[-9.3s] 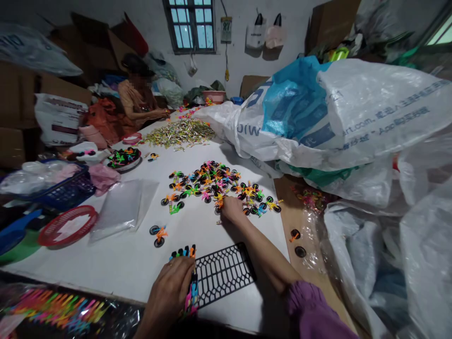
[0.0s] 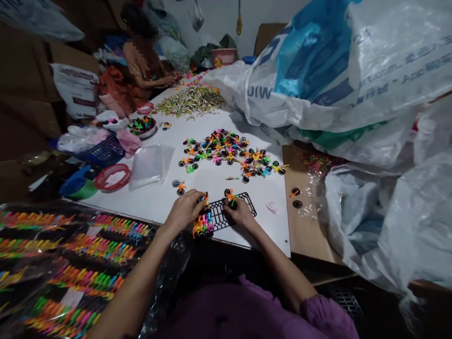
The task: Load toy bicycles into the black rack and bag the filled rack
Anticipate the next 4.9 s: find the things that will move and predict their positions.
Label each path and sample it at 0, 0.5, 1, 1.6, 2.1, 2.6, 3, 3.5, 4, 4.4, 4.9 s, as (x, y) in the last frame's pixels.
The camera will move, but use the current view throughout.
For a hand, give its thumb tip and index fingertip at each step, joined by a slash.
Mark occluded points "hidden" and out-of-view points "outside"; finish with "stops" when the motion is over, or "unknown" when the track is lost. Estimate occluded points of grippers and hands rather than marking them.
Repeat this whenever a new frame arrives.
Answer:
black plastic rack: (225, 213) (228, 211) (228, 210) (227, 211) (224, 212) (221, 204) (221, 203) (222, 205) (222, 202) (220, 208) (222, 213)
orange toy bicycle: (230, 199) (216, 198) (211, 192) (207, 188) stops
yellow toy bicycle: hidden hidden hidden hidden hidden hidden (226, 185) (218, 209) (213, 205) (208, 210) (208, 210)
orange and pink toy bicycle: hidden hidden hidden hidden hidden hidden hidden hidden hidden (246, 162) (224, 178)
left hand: (204, 201)/(207, 197) (212, 202)/(215, 197) (216, 200)/(217, 197) (213, 200)/(217, 198) (204, 204)/(212, 197) (211, 191)/(212, 188) (214, 196)/(210, 193) (213, 220)/(215, 214) (214, 219)/(217, 215) (209, 219)/(214, 217) (210, 199)/(212, 198)
right hand: (225, 205)/(224, 202) (218, 207)/(213, 202) (218, 207)/(212, 202) (218, 206)/(215, 204) (235, 158)/(234, 158) unknown

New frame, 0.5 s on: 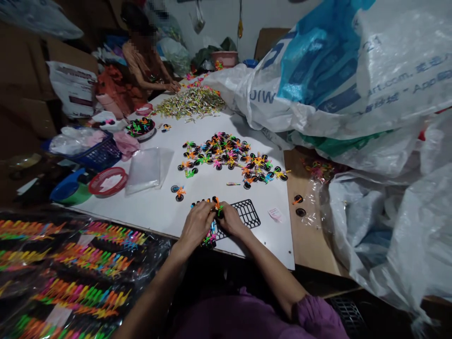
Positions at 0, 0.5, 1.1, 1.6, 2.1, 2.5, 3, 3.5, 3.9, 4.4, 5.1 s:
black plastic rack: (230, 219) (230, 218) (229, 219) (225, 220) (223, 212) (223, 211) (223, 212) (223, 210) (221, 215) (224, 220) (224, 216)
orange toy bicycle: (218, 207) (212, 201) (209, 197) stops
yellow toy bicycle: hidden hidden hidden hidden hidden (229, 194) (220, 219) (214, 214) (209, 220) stops
orange and pink toy bicycle: hidden hidden hidden hidden hidden hidden hidden hidden (249, 169) (227, 187) (215, 200)
left hand: (213, 210)/(217, 204) (218, 208)/(218, 204) (214, 208)/(219, 206) (204, 212)/(213, 204) (212, 199)/(213, 195) (216, 205)/(212, 201) (215, 230)/(216, 223) (215, 228)/(219, 224) (210, 229)/(215, 226) (211, 207)/(213, 206) (218, 208)/(218, 204)
right hand: (219, 214)/(214, 208) (219, 214)/(213, 209) (218, 213)/(216, 211) (236, 162)/(235, 162) unknown

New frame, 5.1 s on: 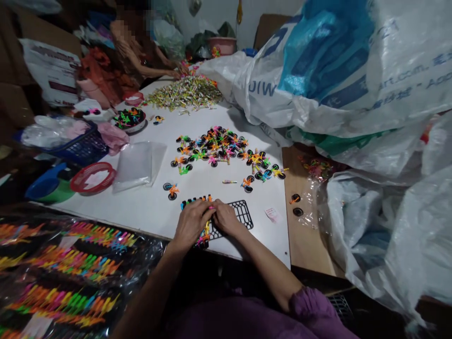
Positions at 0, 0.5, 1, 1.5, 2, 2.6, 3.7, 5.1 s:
black plastic rack: (220, 220) (217, 223) (212, 216) (213, 217) (212, 221) (216, 217) (214, 225) (211, 223)
pink toy bicycle: (213, 160) (213, 160) (213, 173) (213, 216) (209, 222) (210, 222) (227, 236) (207, 226)
left hand: (214, 211)/(214, 207) (210, 213)/(214, 213) (204, 203)/(206, 204) (204, 229)/(207, 222) (210, 238)/(215, 233) (206, 237)/(209, 225) (226, 246)/(218, 226) (211, 242)/(215, 237)
right hand: (214, 213)/(210, 210) (220, 177)/(217, 176) (221, 178)/(223, 176) (212, 227)/(210, 225) (213, 233)/(209, 230) (210, 233)/(208, 230) (224, 245)/(223, 241) (211, 237)/(210, 233)

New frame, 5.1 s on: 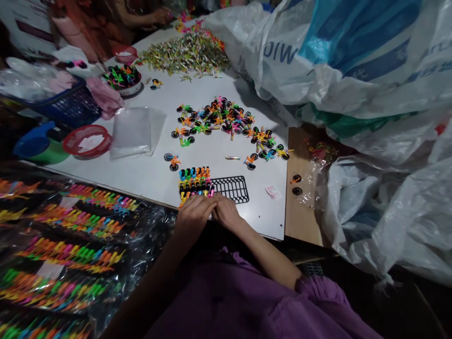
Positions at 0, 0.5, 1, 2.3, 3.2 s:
blue toy bicycle: (270, 153) (270, 153) (270, 153) (270, 153) (236, 164)
yellow toy bicycle: (283, 152) (283, 152) (287, 152) (296, 150) (296, 150)
left hand: (214, 208)/(218, 204) (202, 210)/(212, 205) (209, 210)/(213, 207) (208, 211)/(211, 211) (209, 201)/(212, 196)
right hand: (212, 205)/(211, 202) (232, 193)/(227, 190) (271, 150)/(270, 148) (218, 200)/(216, 200) (229, 178)/(233, 179)

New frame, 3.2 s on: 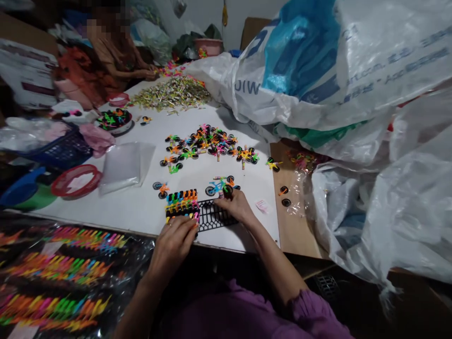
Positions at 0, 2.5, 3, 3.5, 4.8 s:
blue toy bicycle: (215, 187) hidden hidden (229, 181) (207, 210)
orange toy bicycle: (228, 182) hidden hidden hidden (242, 184)

